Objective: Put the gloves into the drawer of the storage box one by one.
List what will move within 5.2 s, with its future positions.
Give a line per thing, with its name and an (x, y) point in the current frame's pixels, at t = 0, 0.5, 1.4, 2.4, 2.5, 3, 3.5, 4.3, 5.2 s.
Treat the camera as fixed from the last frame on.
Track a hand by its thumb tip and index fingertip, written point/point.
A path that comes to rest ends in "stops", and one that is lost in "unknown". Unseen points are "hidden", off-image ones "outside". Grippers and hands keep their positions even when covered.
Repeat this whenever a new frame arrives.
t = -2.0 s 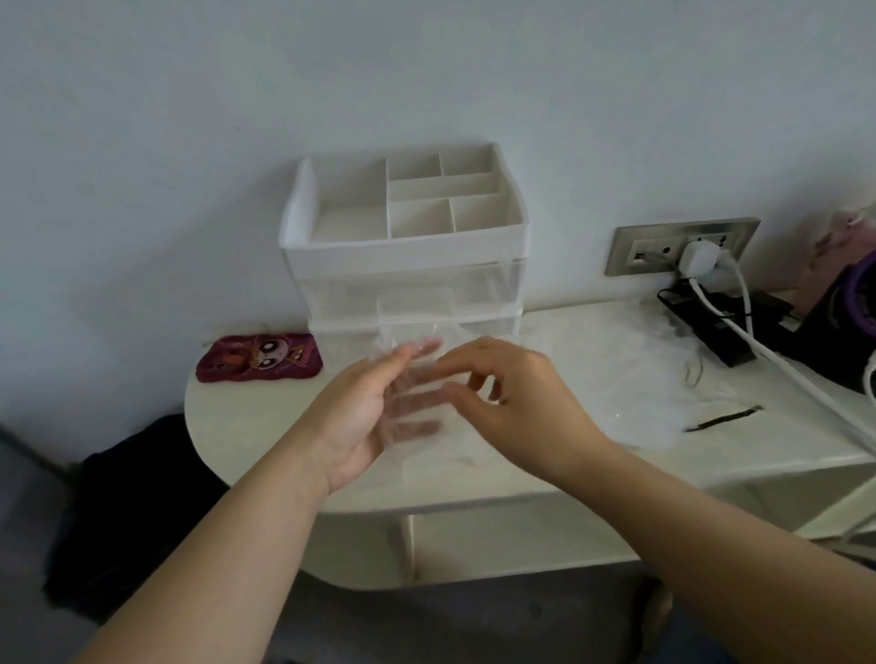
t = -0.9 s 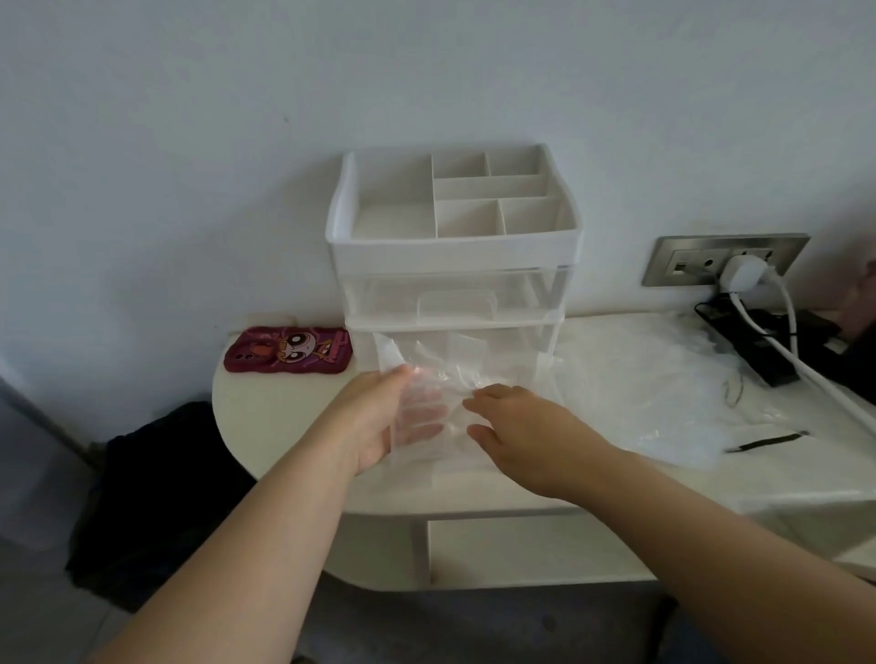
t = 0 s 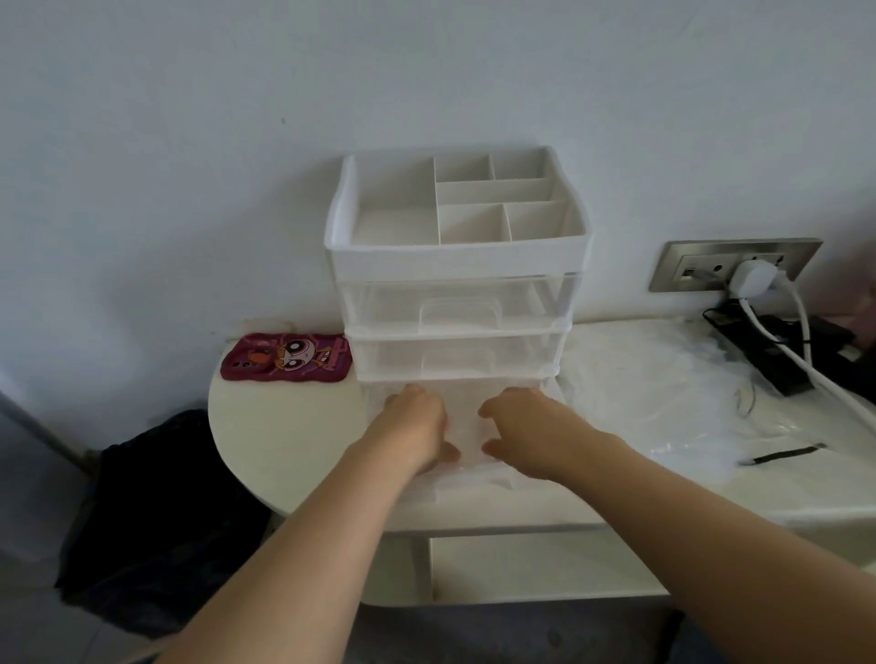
clear plastic glove: (463, 431) (482, 432) (465, 436) (465, 436) (465, 436) (465, 436) (465, 436) (465, 436) hidden
clear plastic glove: hidden hidden (653, 426) (721, 436) (676, 443) (525, 434) (464, 425) (612, 296) (440, 445)
left hand: (457, 449)/(438, 424) (450, 427)/(456, 412) (504, 422)/(514, 415) (607, 412)/(593, 376) (625, 415)/(586, 342) (541, 412)/(535, 370) (465, 371)/(494, 349) (430, 359)/(441, 354) (404, 411)/(419, 406)
right hand: (483, 437)/(482, 412) (522, 391)/(519, 391) (649, 453)/(647, 395) (652, 351)/(662, 379) (617, 350)/(619, 381) (535, 320)/(521, 363) (533, 325)/(477, 340) (645, 255)/(674, 261) (435, 460)/(446, 452)

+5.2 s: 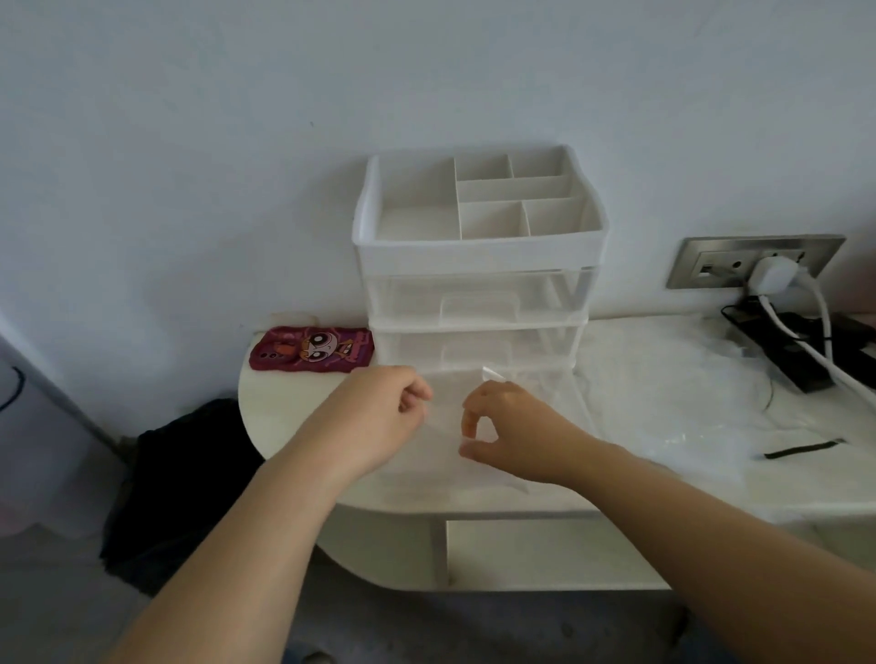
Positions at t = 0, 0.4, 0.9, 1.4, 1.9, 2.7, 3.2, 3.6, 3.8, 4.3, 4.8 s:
clear plastic glove: (458, 431) (480, 442) (483, 426) (519, 434) (519, 434) (519, 434) hidden hidden hidden hidden hidden
clear plastic glove: hidden hidden hidden hidden (654, 416) (662, 407) (464, 401) (463, 410) (463, 412) (470, 426) (467, 428)
left hand: (425, 398)/(439, 394) (443, 416)/(453, 416) (479, 467)/(469, 388) (493, 434)/(489, 386) (509, 427)/(513, 394) (572, 373)/(575, 400) (449, 349)/(471, 350) (429, 376)/(453, 373) (419, 385)/(448, 381) (422, 397)/(441, 376) (429, 366)/(431, 328)
right hand: (454, 446)/(464, 439) (470, 410)/(471, 397) (483, 462)/(490, 394) (668, 427)/(679, 448) (665, 434)/(645, 400) (677, 336)/(666, 361) (472, 364)/(480, 367) (476, 432)/(479, 401) (500, 410)/(498, 417) (483, 403)/(486, 400) (470, 463)/(466, 386)

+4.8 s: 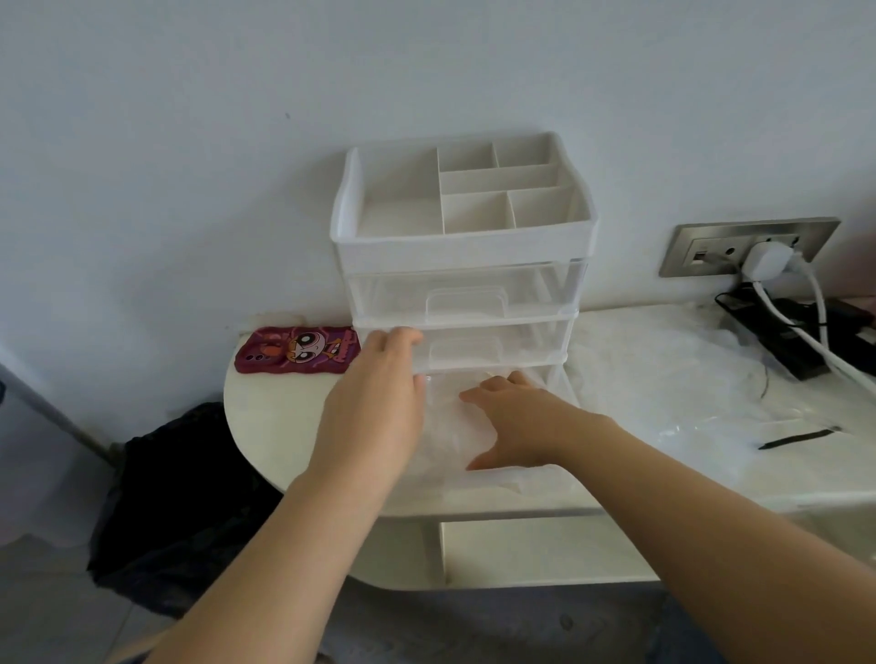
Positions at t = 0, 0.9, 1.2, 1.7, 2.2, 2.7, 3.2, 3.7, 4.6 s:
clear plastic glove: (458, 427) (492, 423) (507, 423) (507, 423) (507, 423) hidden hidden hidden hidden
clear plastic glove: hidden hidden hidden (691, 433) (747, 486) (754, 513) (531, 424) (469, 422) (474, 424)
left hand: (415, 366)/(416, 326) (467, 450)/(456, 397) (493, 417)/(500, 384) (509, 416)/(521, 393) (509, 414)/(521, 391) (615, 419)/(597, 398) (429, 380)/(449, 390) (396, 391)/(403, 367) (461, 463)/(465, 403)
right hand: (461, 463)/(456, 384) (512, 390)/(525, 380) (675, 450)/(712, 469) (667, 433)/(643, 413) (685, 414)/(669, 422) (592, 381)/(611, 397) (537, 348)/(536, 324) (476, 421)/(470, 406) (476, 464)/(490, 407)

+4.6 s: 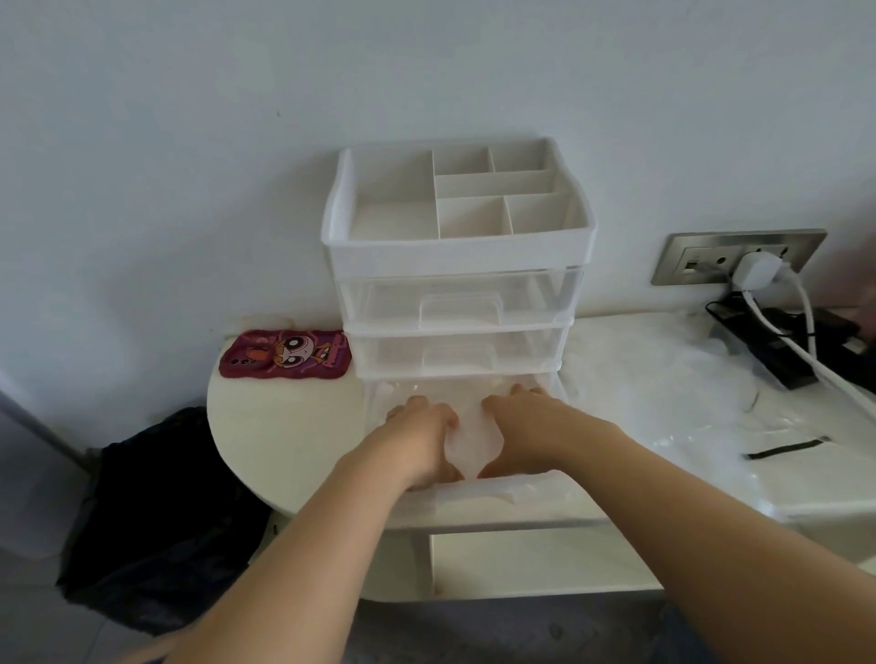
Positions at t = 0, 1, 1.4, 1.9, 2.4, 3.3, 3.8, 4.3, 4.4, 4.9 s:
clear plastic glove: (469, 435) (580, 467) (580, 467) (580, 467) hidden hidden hidden hidden hidden hidden
clear plastic glove: hidden (655, 434) (663, 445) (682, 431) (508, 418) (480, 420) (457, 435) (466, 434) (468, 437) (473, 429)
left hand: (453, 472)/(458, 411) (512, 431)/(513, 431) (514, 427)/(515, 420) (594, 417)/(590, 420) (490, 355)/(515, 351) (390, 406)/(413, 426) (392, 393)/(387, 420) (443, 402)/(452, 393) (458, 435)/(460, 422) (482, 460)/(449, 386)
right hand: (468, 474)/(483, 415) (664, 443)/(644, 394) (655, 421)/(638, 421) (665, 357)/(672, 389) (527, 318)/(502, 361) (530, 373)/(546, 380) (479, 432)/(465, 414) (460, 455)/(445, 416) (463, 457)/(446, 418) (498, 452)/(488, 420)

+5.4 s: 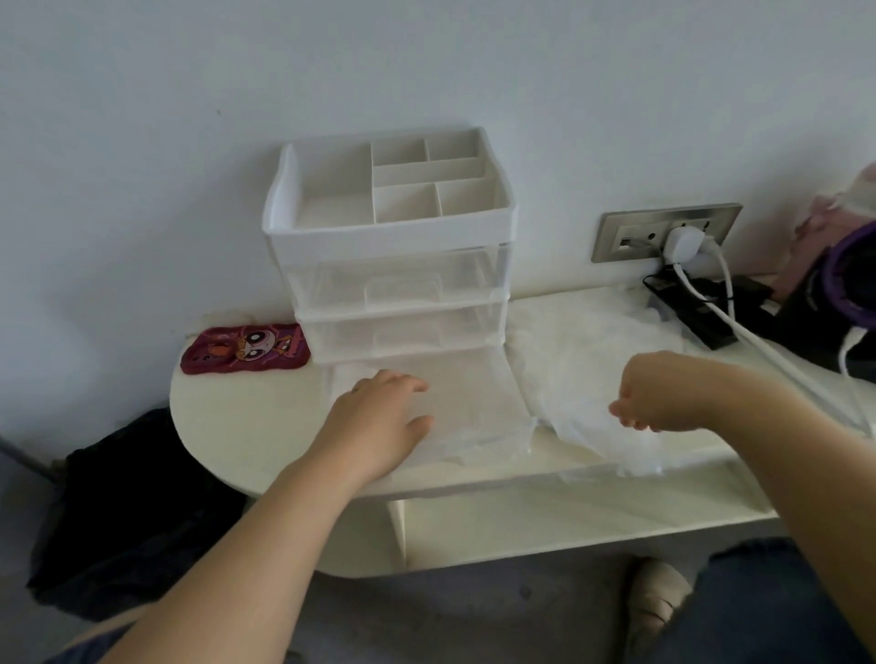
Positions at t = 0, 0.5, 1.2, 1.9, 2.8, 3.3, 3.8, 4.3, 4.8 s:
clear plastic glove: hidden (599, 407) (600, 442) (609, 432) (412, 396) (419, 393) (405, 403) (403, 416) (422, 411)
left hand: (431, 409)/(427, 370) (443, 398)/(451, 375) (449, 398)/(459, 375) (456, 401)/(465, 379) (383, 335)/(413, 329) (349, 357)/(381, 372) (371, 364)/(393, 370) (383, 370)/(395, 356) (411, 448)/(402, 411)
right hand: (610, 403)/(634, 421) (582, 405)/(583, 393) (576, 477)/(567, 403) (588, 431)/(626, 461) (433, 340)/(417, 298) (469, 337)/(472, 339) (418, 400)/(422, 410) (409, 408)/(416, 411) (450, 431)/(450, 398)

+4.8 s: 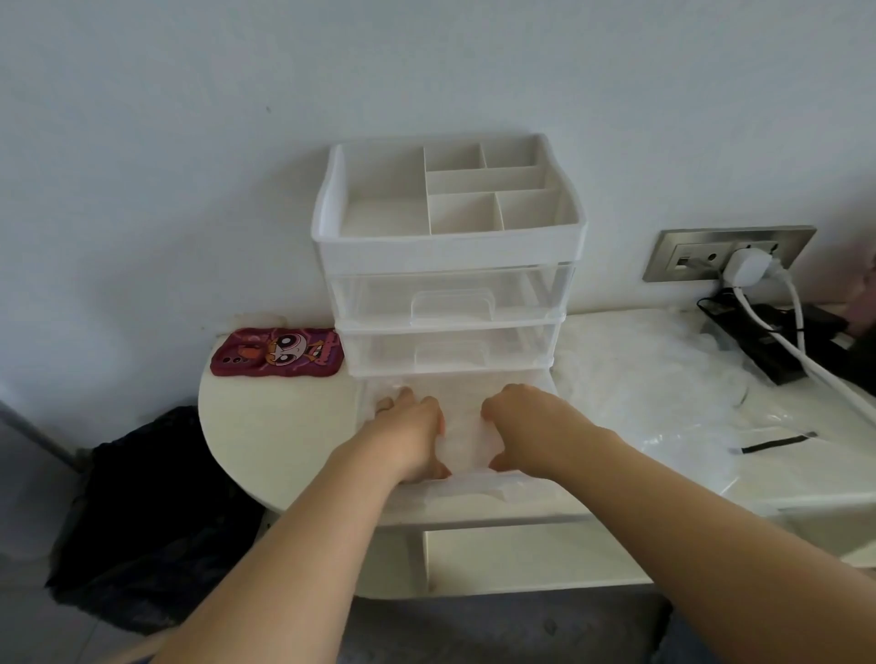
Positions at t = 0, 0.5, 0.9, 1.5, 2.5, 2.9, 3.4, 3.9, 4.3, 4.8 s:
clear plastic glove: (463, 435) (506, 433) (506, 433) (506, 433) hidden hidden hidden hidden hidden hidden
clear plastic glove: hidden hidden (636, 434) (656, 458) (485, 416) (457, 422) (431, 427) (462, 437) (459, 428) (480, 426)
left hand: (447, 472)/(438, 430) (492, 446)/(489, 439) (511, 477)/(512, 451) (551, 484)/(537, 440) (400, 405)/(406, 427) (376, 393)/(392, 404) (378, 393)/(357, 372) (449, 453)/(447, 431) (437, 461)/(424, 420) (419, 426)/(421, 403)
right hand: (491, 458)/(490, 420) (643, 440)/(666, 463) (638, 444)/(630, 405) (649, 432)/(664, 454) (523, 361)/(532, 330) (498, 342)/(490, 328) (446, 451)/(445, 404) (460, 405)/(447, 373) (474, 463)/(474, 390) (580, 401)/(576, 412)

